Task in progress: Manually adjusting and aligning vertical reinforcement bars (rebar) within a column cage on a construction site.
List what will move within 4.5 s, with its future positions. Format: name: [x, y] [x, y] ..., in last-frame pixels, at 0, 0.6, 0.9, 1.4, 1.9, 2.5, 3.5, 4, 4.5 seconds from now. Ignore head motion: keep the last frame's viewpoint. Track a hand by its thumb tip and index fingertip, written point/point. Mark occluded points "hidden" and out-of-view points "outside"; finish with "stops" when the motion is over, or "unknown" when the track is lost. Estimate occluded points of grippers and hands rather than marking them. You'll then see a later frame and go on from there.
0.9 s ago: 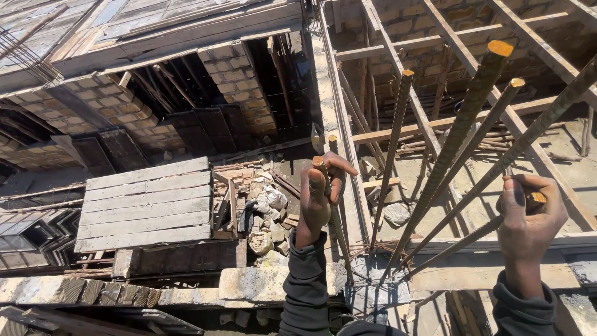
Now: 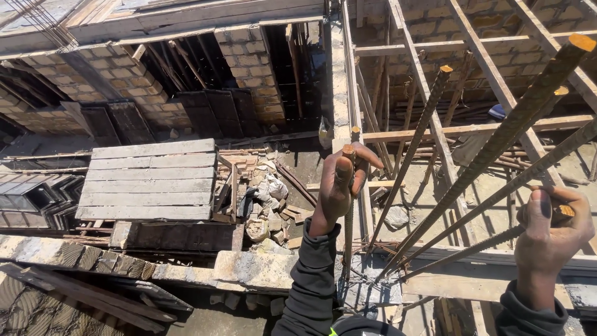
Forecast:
ribbed steel rebar: [349, 217] [345, 221] [350, 219] [364, 218] [389, 219] [396, 221] [370, 234] [358, 235] [353, 241]
ribbed steel rebar: [483, 245] [481, 246] [480, 245] [489, 248] [503, 253] [511, 256] [497, 246] [491, 247] [483, 248]
left hand: [342, 162]/[381, 169] [340, 161]/[382, 168] [341, 160]/[381, 167] [343, 162]/[381, 168] [347, 159]/[384, 167] [347, 161]/[387, 169] [353, 166]/[392, 177] [347, 167]/[386, 175] [350, 171]/[385, 181]
right hand: [538, 191]/[546, 192] [536, 189]/[546, 190] [534, 191]/[541, 192] [530, 192]/[535, 192] [532, 191]/[530, 192] [541, 185]/[538, 185] [544, 177]/[547, 183] [543, 188]/[544, 189] [534, 186]/[537, 174]

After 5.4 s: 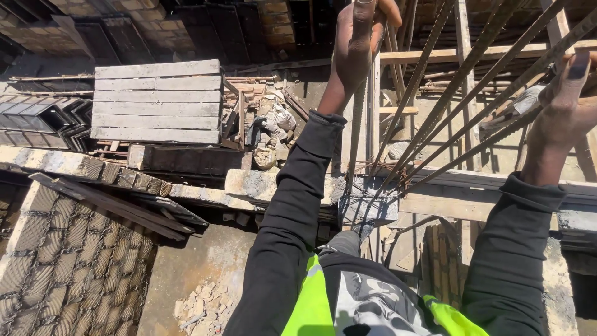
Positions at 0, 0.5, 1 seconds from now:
ribbed steel rebar: [358, 107] [350, 123] [344, 95]
left hand: outside/[400, 26] outside/[404, 18] outside/[386, 17]

